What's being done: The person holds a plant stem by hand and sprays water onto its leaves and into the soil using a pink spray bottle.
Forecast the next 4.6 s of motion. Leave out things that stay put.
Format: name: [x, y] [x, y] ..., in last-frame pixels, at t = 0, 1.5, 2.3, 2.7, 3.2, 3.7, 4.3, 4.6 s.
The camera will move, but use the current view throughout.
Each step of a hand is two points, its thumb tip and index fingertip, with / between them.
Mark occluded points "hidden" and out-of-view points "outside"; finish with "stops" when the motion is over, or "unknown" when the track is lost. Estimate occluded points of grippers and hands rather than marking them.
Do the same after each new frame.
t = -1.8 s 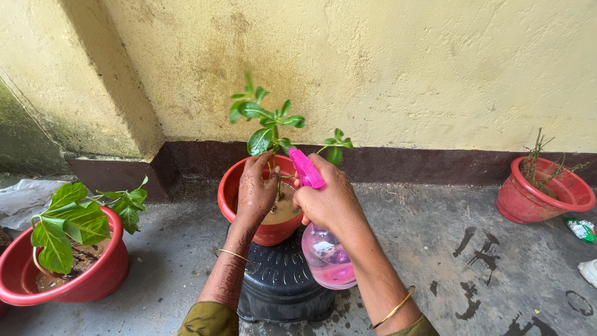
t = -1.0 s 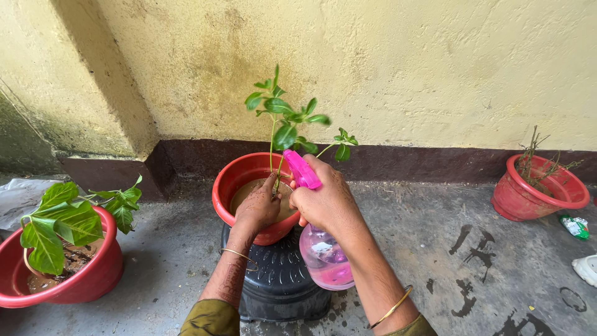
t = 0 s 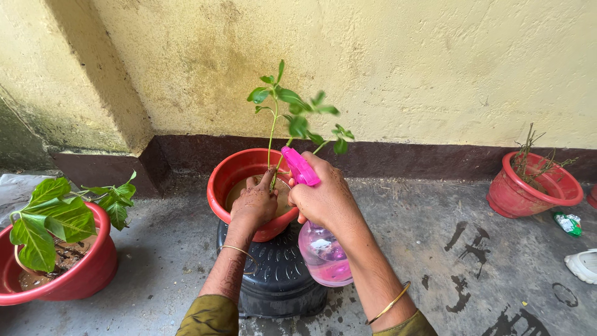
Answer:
pink spray bottle: [320, 231] [321, 234] [328, 227] [304, 228] [297, 250] stops
small leafy green plant: [289, 129] [267, 127] stops
left hand: [277, 194]/[274, 167] [272, 194]/[258, 163] [268, 181]/[255, 157] [218, 151]/[230, 144] [205, 137]/[237, 132] [203, 127]/[240, 122] [212, 122]/[255, 120] [215, 122]/[258, 123]
right hand: [293, 196]/[294, 181] [293, 199]/[290, 179] [301, 187]/[297, 168] [284, 186]/[282, 166] [282, 200]/[280, 188] [283, 197]/[282, 175] stops

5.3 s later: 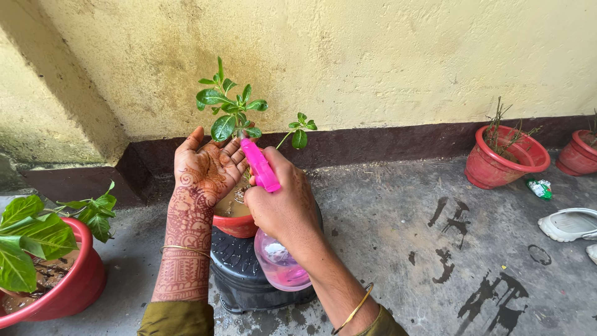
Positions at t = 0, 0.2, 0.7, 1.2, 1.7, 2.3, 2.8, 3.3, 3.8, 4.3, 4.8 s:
pink spray bottle: [277, 237] [274, 233] [271, 237] [281, 234] [283, 241] [291, 232] [303, 226] [300, 222] [301, 224] [300, 215] [314, 210]
small leafy green plant: [239, 121] [238, 121] [237, 125] [231, 125] [235, 125] [229, 128] [215, 136] [233, 135] [232, 133] [222, 129] [199, 142]
left hand: [200, 126]/[237, 121] [200, 128]/[233, 124] [201, 123]/[239, 118] [210, 121]/[233, 123] [224, 128]/[237, 122] [202, 126]/[227, 122] [196, 117]/[213, 129] [223, 122]/[241, 131] [217, 121]/[236, 133] [184, 109]/[228, 122] [127, 130]/[153, 143]
right hand: [258, 188]/[258, 172] [252, 189]/[258, 176] [248, 191]/[248, 175] [257, 189]/[258, 178] [255, 193]/[249, 178] [264, 193]/[259, 178] [278, 184]/[272, 168] [275, 184]/[271, 171] [276, 184]/[274, 172] [279, 181]/[274, 164] [293, 176]/[289, 155]

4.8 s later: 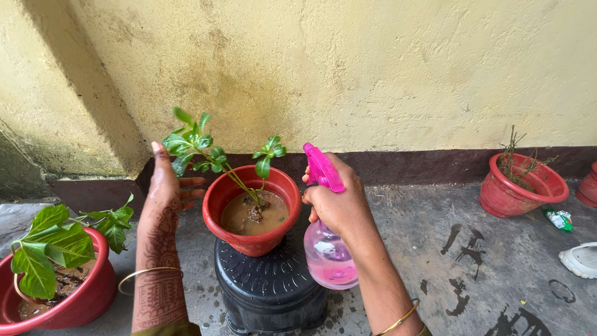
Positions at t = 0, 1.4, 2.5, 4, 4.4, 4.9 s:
pink spray bottle: [328, 230] [307, 241] [305, 241] [293, 254] [297, 252] [297, 251]
small leafy green plant: [219, 159] [197, 174] [202, 170] [196, 173] [196, 174] [183, 181]
left hand: [155, 146]/[176, 158] [241, 134]/[264, 151] [227, 135]/[262, 122] [205, 141]/[242, 124] [205, 141]/[242, 124] [197, 135]/[215, 156]
right hand: [310, 196]/[306, 175] [282, 203]/[277, 186] [285, 201]/[275, 180] [267, 214]/[264, 197] [270, 213]/[267, 196] [270, 212]/[268, 193]

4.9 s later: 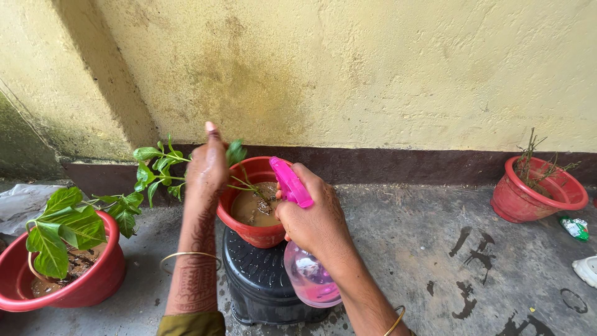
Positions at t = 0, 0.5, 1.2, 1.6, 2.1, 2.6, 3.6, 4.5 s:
pink spray bottle: [307, 248] [305, 248] [305, 247] [304, 247] [305, 249] [306, 242] [320, 233] [317, 233]
small leafy green plant: [191, 170] [189, 178] [189, 178] [195, 169] [270, 146] [270, 142] [267, 131] [275, 144]
left hand: [208, 124]/[225, 146] [121, 136]/[156, 151] [124, 207]/[158, 187] [154, 172]/[191, 150] [205, 144]/[252, 129] [216, 138]/[254, 134] [276, 188]/[267, 177] [273, 190]/[270, 180]
right hand: [281, 207]/[280, 187] [281, 207]/[276, 184] [280, 206]/[276, 183] [279, 208]/[276, 190] [281, 208]/[274, 181] [286, 199]/[285, 185] [303, 193]/[299, 177] [298, 195]/[294, 179]

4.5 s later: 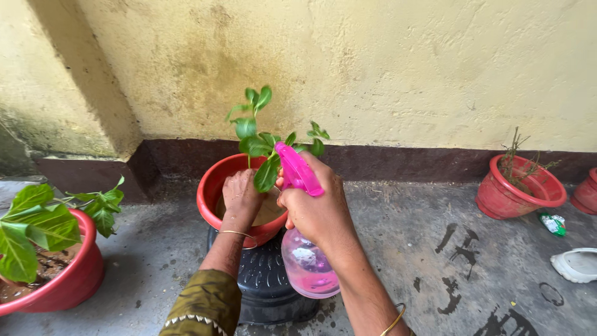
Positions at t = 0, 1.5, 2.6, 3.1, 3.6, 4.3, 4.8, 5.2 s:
pink spray bottle: [305, 235] [303, 236] [300, 238] [294, 240] [291, 241] [293, 241] [291, 239] [292, 236]
small leafy green plant: [263, 142] [244, 126] [242, 136] [214, 145] [239, 134] [291, 138] [309, 144] [301, 137]
left hand: [261, 189]/[258, 179] [257, 168]/[250, 157] [230, 146]/[234, 135] [191, 158]/[201, 144] [225, 142]/[239, 129] [281, 205]/[272, 176] [282, 218]/[279, 188] [288, 211]/[284, 180]
right hand: [286, 195]/[282, 179] [282, 196]/[281, 184] [282, 199]/[280, 185] [274, 200]/[275, 187] [269, 201]/[270, 185] [272, 200]/[272, 188] stops

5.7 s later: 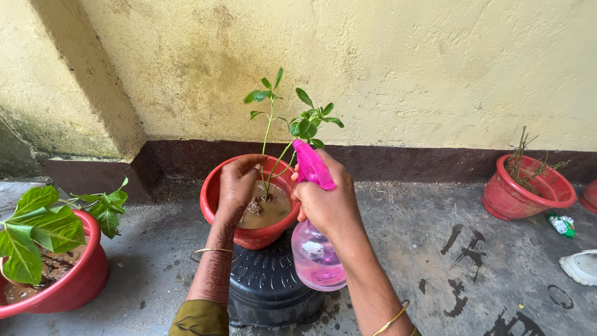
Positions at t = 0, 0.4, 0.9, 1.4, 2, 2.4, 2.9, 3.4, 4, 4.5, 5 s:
pink spray bottle: [315, 230] [316, 233] [316, 239] [305, 236] [305, 226] [304, 226] [320, 237] [342, 229] stops
small leafy green plant: [289, 133] [295, 132] [295, 132] [295, 132] [295, 132] [295, 132] [295, 132] [303, 129] stops
left hand: [258, 166]/[263, 155] [252, 168]/[244, 149] [266, 176]/[253, 156] [260, 173]/[254, 153] [257, 175]/[254, 156] [260, 162]/[253, 145] [274, 150]/[281, 140] [290, 144]/[297, 131] [302, 143]/[312, 132] [306, 142]/[321, 133] [299, 144]/[311, 135]
right hand: [300, 190]/[295, 172] [299, 191]/[295, 178] [295, 196]/[293, 186] [289, 195]/[288, 184] [293, 183]/[294, 167] [291, 184]/[292, 165] [306, 190]/[303, 181] [333, 185]/[329, 170] [331, 185]/[328, 171] [334, 182]/[329, 170] [330, 185]/[329, 173]

